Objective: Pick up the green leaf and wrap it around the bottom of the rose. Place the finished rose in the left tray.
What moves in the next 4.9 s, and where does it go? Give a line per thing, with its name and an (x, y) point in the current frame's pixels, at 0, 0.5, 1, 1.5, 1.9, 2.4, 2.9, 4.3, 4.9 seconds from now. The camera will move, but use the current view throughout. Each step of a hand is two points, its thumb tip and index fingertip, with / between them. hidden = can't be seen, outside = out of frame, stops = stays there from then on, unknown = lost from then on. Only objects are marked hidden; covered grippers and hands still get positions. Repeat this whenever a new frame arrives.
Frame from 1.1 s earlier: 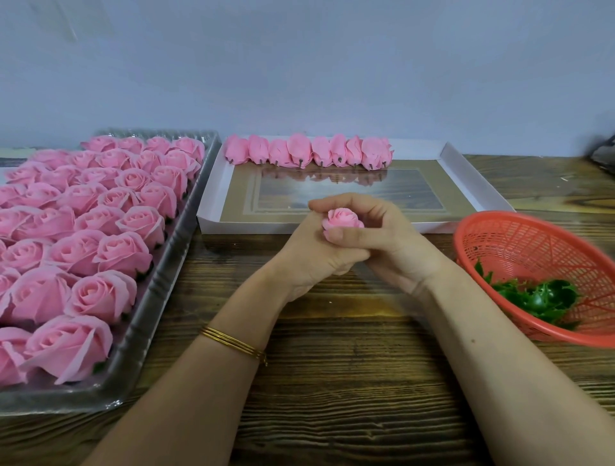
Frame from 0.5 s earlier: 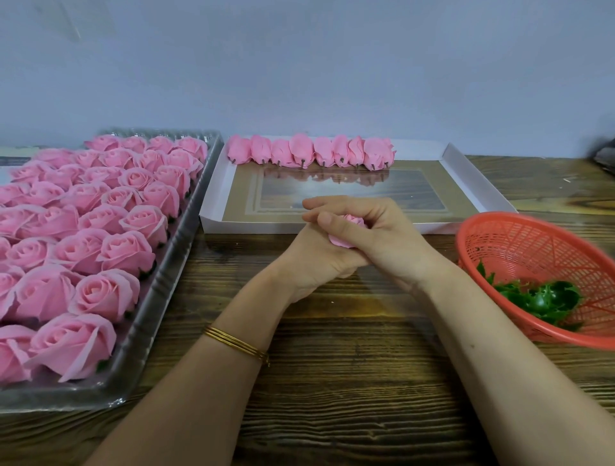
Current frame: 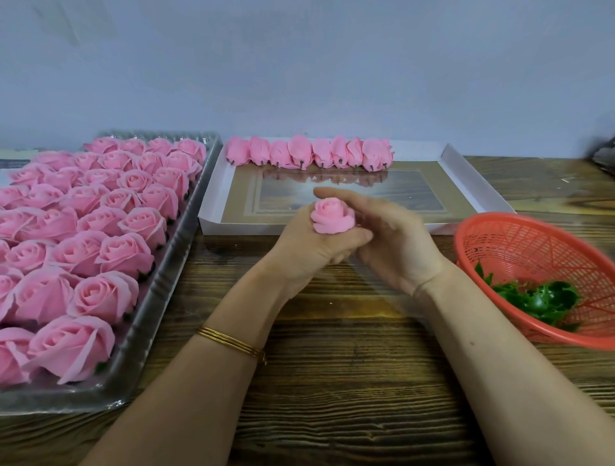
pink rose with green leaf base: (332, 216) (311, 191) (318, 200) (323, 199) (332, 192) (328, 202) (331, 206) (71, 112) (65, 139)
left hand: (369, 237)/(361, 238) (355, 201)/(342, 194) (359, 213)/(349, 204) (363, 212)/(355, 210) (359, 205)/(334, 173) (352, 205)/(334, 207) (331, 208)/(334, 203) (78, 108)/(77, 110) (72, 135)/(70, 136)
right hand: (348, 200)/(313, 196) (331, 232)/(314, 202) (322, 231)/(308, 219) (324, 231)/(313, 216) (329, 223)/(321, 208) (322, 243)/(315, 226) (317, 238)/(314, 217) (298, 253)/(291, 228) (303, 247)/(290, 230)

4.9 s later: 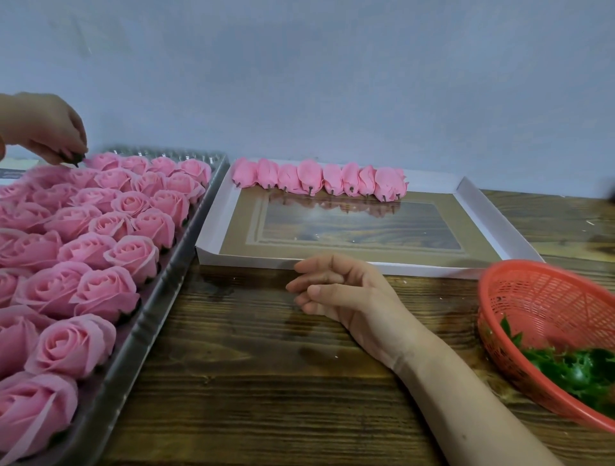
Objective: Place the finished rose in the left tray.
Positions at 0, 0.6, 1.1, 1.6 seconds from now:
left hand: (74, 148)/(72, 149) (87, 165)/(86, 165) (83, 160)/(84, 159) (87, 166)/(87, 166)

